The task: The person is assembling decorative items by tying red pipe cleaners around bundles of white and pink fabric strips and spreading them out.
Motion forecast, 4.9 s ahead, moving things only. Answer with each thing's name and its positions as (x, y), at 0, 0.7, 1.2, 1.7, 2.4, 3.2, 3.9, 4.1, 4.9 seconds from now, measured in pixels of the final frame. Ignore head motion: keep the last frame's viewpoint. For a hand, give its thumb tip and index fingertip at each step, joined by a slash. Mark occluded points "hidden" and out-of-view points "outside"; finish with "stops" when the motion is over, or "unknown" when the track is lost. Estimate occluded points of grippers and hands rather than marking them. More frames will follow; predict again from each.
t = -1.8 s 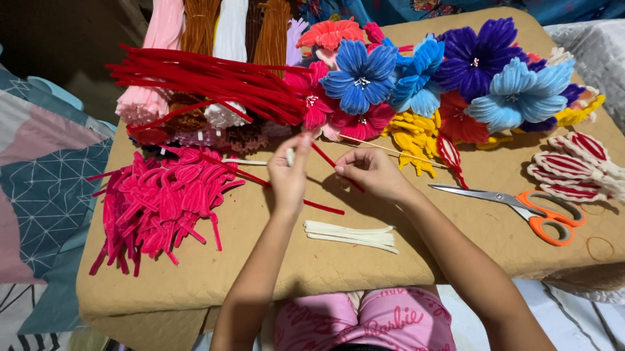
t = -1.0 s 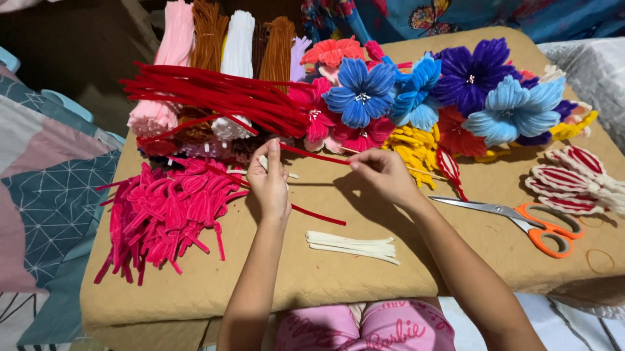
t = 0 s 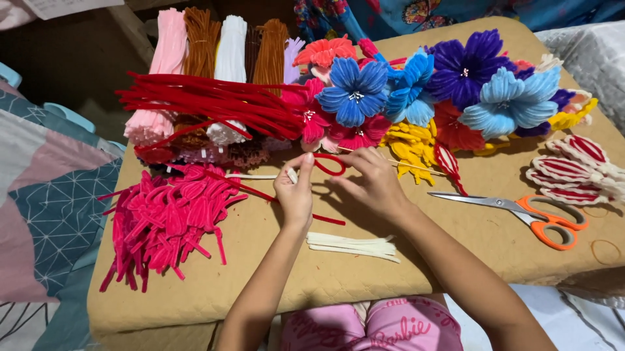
short red pipe cleaner: (330, 165) (318, 173) (227, 166) (300, 173) (285, 169) (269, 170) (248, 165) (246, 165) (304, 172)
folded white pipe cleaner: (292, 175) (319, 194) hidden hidden hidden hidden (277, 188) (275, 188) hidden
short white pipe cleaner: (262, 176) (262, 176) (262, 176) (288, 171) (323, 163) (308, 163) (303, 160) (301, 160) (350, 182)
bundle of white pipe cleaners: (352, 246) (352, 246) (346, 229) (350, 177) (337, 173) stops
left hand: (310, 157)/(309, 157) (308, 152)/(328, 154) (235, 146)/(239, 151) (313, 174)/(315, 169) (306, 153)/(308, 149) (289, 148)/(283, 145) (262, 145)/(264, 140) (260, 145)/(261, 140) (333, 171)/(330, 167)
right hand: (331, 179)/(337, 159) (330, 194)/(328, 180) (356, 240)/(358, 231) (350, 166)/(349, 146) (334, 173)/(334, 169) (329, 178)/(329, 176) (342, 177)/(338, 175) (342, 180)/(338, 177) (362, 150)/(358, 134)

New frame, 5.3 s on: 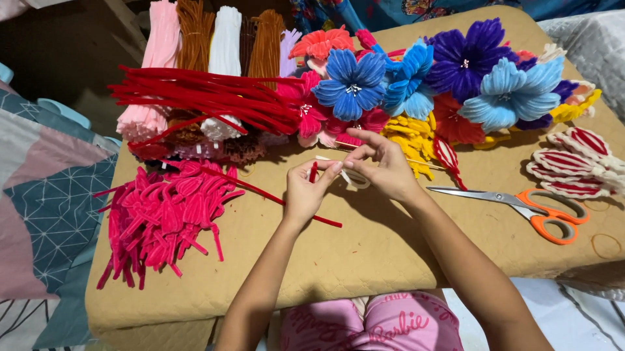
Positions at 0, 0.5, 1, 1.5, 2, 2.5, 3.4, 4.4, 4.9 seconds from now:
short red pipe cleaner: (313, 172) (283, 166) (281, 165) (302, 165) (307, 165) (326, 146) (325, 154) (317, 156) (323, 152)
folded white pipe cleaner: hidden hidden hidden (307, 178) (314, 183) (316, 161) (319, 162) (306, 159) (315, 148)
short white pipe cleaner: (349, 175) (326, 155) (320, 158) (332, 172) (337, 168) (356, 152) (353, 159) (353, 162) (359, 157)
left hand: (342, 165)/(341, 163) (300, 149)/(304, 153) (299, 149)/(300, 148) (288, 146)/(306, 133) (295, 148)/(316, 133) (334, 163)/(324, 148) (334, 162)/(332, 162) (316, 153)/(306, 147) (336, 163)/(331, 158)
right hand: (343, 169)/(345, 131) (336, 170)/(337, 150) (336, 166)/(336, 165) (320, 184)/(319, 182) (320, 180)/(322, 182) (334, 156)/(334, 156) (335, 168)/(333, 161) (329, 170)/(329, 165) (337, 165)/(337, 161)

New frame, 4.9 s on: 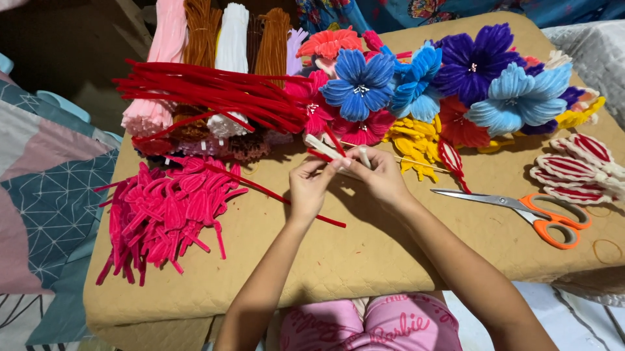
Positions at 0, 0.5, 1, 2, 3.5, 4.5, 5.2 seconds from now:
short red pipe cleaner: (329, 151) (326, 156) (324, 153) (283, 147) (320, 190) (257, 225) (241, 216)
folded white pipe cleaner: (321, 147) (321, 152) (319, 152) (276, 146) hidden hidden hidden
short white pipe cleaner: (364, 157) (358, 147) (330, 145) (280, 141) hidden hidden hidden
short white pipe cleaner: hidden hidden hidden (338, 145) (325, 202) (249, 223) (238, 222)
long red pipe cleaner: (268, 192) (268, 192) (268, 192) (268, 192) (268, 192) (254, 181) (316, 195)
left hand: (342, 162)/(337, 157) (340, 164)/(339, 169) (343, 163)/(342, 161) (299, 149)/(298, 148) (338, 203)/(334, 195) (262, 217)/(269, 203) (240, 199)/(244, 184)
right hand: (342, 164)/(342, 161) (350, 150)/(337, 158) (340, 172)/(340, 162) (352, 159)/(351, 160) (338, 194)/(339, 183) (298, 206)/(300, 214) (376, 195)/(374, 189)

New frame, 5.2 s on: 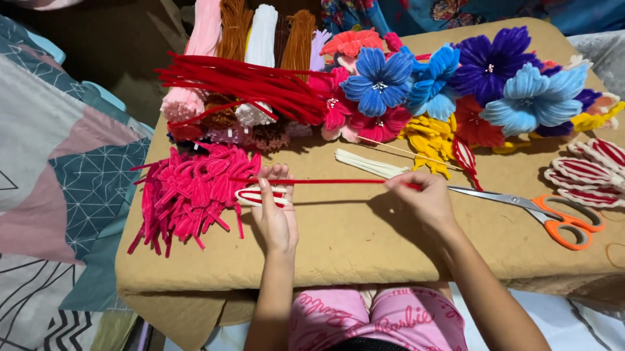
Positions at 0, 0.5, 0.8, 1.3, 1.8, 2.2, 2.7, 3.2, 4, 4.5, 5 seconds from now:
short red pipe cleaner: (262, 197) (280, 205) (313, 199) (320, 205) (294, 201) (289, 199) (316, 197) (312, 200) (328, 212) (341, 224) hidden
short white pipe cleaner: (259, 203) (276, 212) (308, 203) (314, 207) (289, 206) (284, 204) (311, 200) (307, 201) (323, 212) hidden hidden
long red pipe cleaner: (332, 181) (351, 179) (358, 229) (351, 226) (335, 203) (325, 196) (342, 201) (340, 204) (404, 291) (381, 273) (376, 290)
left hand: (262, 181)/(266, 168) (286, 187)/(295, 180) (331, 188)/(338, 181) (339, 193)/(343, 184) (303, 184)/(311, 178) (297, 183)/(303, 175) (335, 187)/(343, 176) (330, 192)/(339, 184) (348, 216)/(358, 211) (351, 237)/(357, 238) (353, 241)/(345, 255)
right hand: (390, 186)/(388, 180) (417, 155)/(419, 163) (353, 182)/(354, 171) (345, 199)/(353, 188) (343, 222)/(355, 195) (349, 216)/(352, 209) (347, 219)/(344, 216) (360, 205)/(361, 199) (358, 245)/(373, 259) (349, 234)/(360, 244) (351, 229)/(350, 228)

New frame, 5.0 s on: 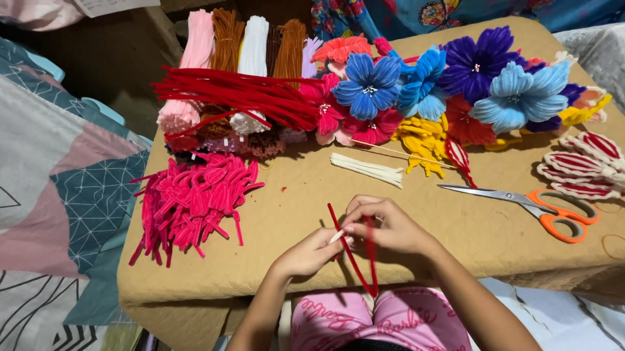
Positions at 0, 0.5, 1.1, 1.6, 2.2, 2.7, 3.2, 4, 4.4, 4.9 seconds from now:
short red pipe cleaner: hidden hidden hidden hidden (326, 243) (318, 249) (316, 253) (323, 261) (328, 266) (332, 250)
long red pipe cleaner: (372, 290) (376, 291) (356, 239) (354, 242) (413, 221) (360, 201) (340, 218) (359, 238) (354, 245) (355, 232)
left hand: (348, 242)/(342, 257) (350, 241)/(347, 252) (340, 240)/(336, 251) (341, 251)/(336, 265) (343, 248)/(343, 247) (336, 228)/(332, 231) (334, 222)/(329, 230) (353, 252)/(347, 248) (349, 255)/(344, 257) (355, 251)/(347, 254)
right hand: (346, 231)/(344, 229) (340, 225)/(339, 226) (346, 252)/(342, 222) (351, 247)/(349, 242) (353, 239)/(359, 242) (348, 224)/(342, 225) (349, 233)/(348, 228) (355, 239)/(364, 248) (354, 246)/(347, 244) (354, 245)/(365, 249)

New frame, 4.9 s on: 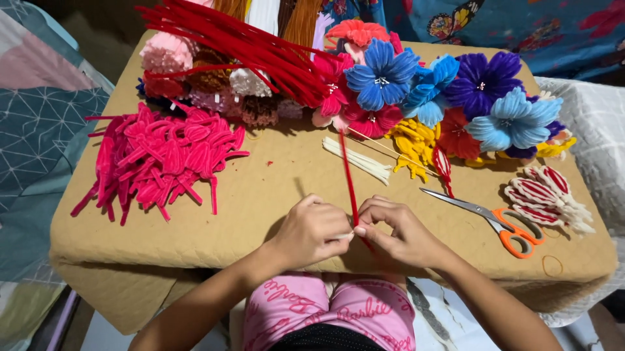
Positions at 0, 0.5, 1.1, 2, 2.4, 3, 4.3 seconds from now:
short red pipe cleaner: (326, 231) (329, 218) (335, 215) (320, 228) (301, 213) (328, 233) (334, 207)
long red pipe cleaner: (355, 216) (329, 195) (331, 194) (326, 197) (309, 185) (349, 214) (349, 191)
thin wooden skewer: (394, 152) (386, 148) (362, 166) (319, 198) (302, 185) (333, 214) (329, 191)
left hand: (350, 236)/(342, 237) (330, 207)/(327, 197) (339, 205)/(332, 200) (328, 197)/(325, 205) (307, 186)/(301, 193) (341, 218)/(336, 220) (342, 190)/(326, 210)
right hand: (355, 229)/(364, 235) (399, 154)/(399, 149) (403, 177)/(385, 165) (386, 190)/(381, 186) (343, 239)/(340, 239) (371, 178)/(370, 175) (378, 169)/(378, 168)

